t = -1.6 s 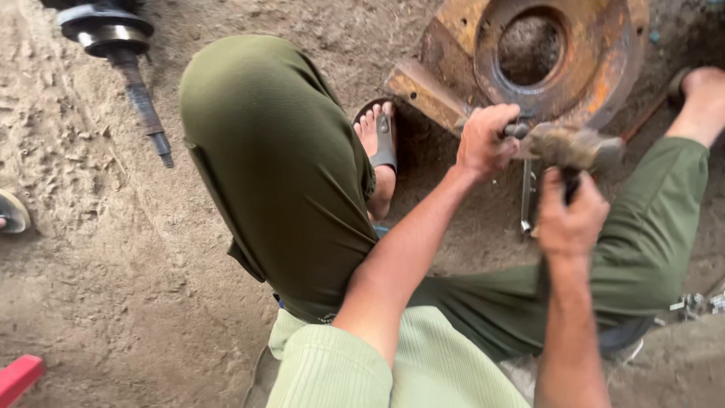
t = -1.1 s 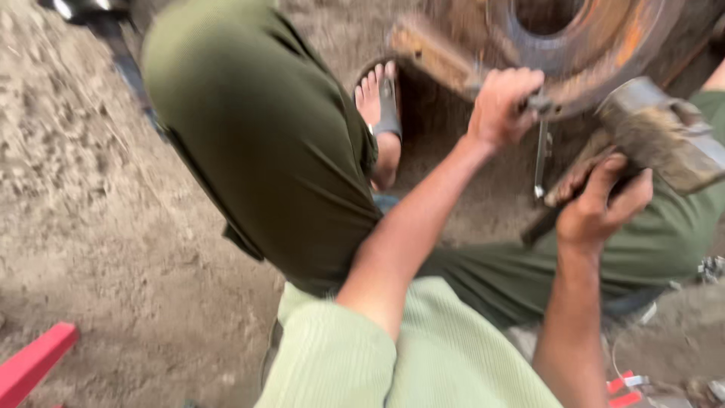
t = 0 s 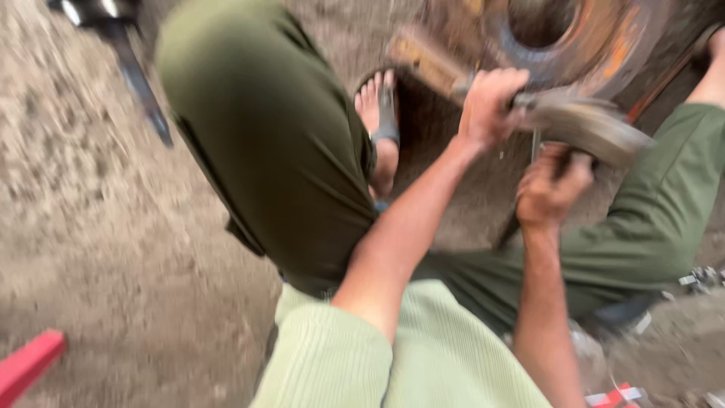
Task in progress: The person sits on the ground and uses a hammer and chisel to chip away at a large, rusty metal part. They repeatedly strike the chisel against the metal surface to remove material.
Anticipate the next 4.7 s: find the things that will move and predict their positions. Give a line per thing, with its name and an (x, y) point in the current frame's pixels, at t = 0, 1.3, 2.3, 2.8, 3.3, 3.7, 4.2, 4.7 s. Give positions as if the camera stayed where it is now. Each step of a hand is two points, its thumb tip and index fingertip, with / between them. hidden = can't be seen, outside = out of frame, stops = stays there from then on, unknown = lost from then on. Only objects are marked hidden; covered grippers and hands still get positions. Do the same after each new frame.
short sledge hammer with dark handle: (570, 153) (583, 153) (573, 146) (538, 138) (490, 116) (482, 126) (502, 147) (474, 173)
steel chisel: (515, 102) (522, 107) (502, 83) (406, 18) outside outside outside (436, 2)
left hand: (527, 107)/(529, 73) (528, 120)/(534, 89) (509, 87)/(512, 68) outside/(419, 26) outside outside/(395, 4) outside/(416, 3) outside/(450, 21)
right hand: (565, 141)/(557, 148) (568, 151)/(562, 162) (569, 133)/(552, 152) (526, 127)/(519, 139) (470, 109)/(483, 112) (476, 118)/(490, 121) (484, 135)/(496, 144) (460, 176)/(476, 165)

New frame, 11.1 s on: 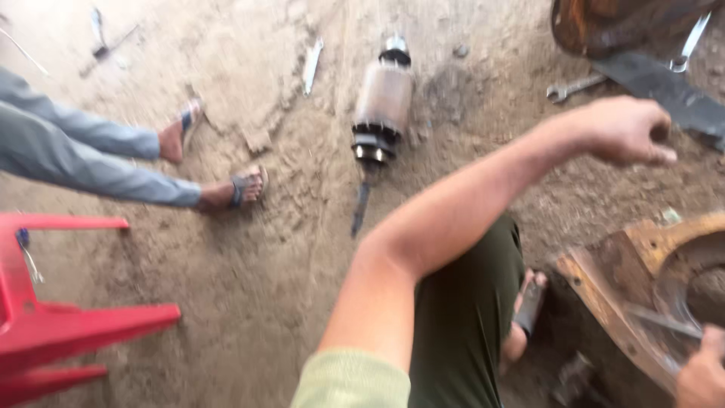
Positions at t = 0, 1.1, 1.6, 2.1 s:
steel chisel: (671, 324) (653, 327) (694, 323) (691, 313)
right hand: (671, 324)/(718, 325) (672, 325)/(716, 327) (679, 321)/(715, 324) (686, 304)/(719, 306)

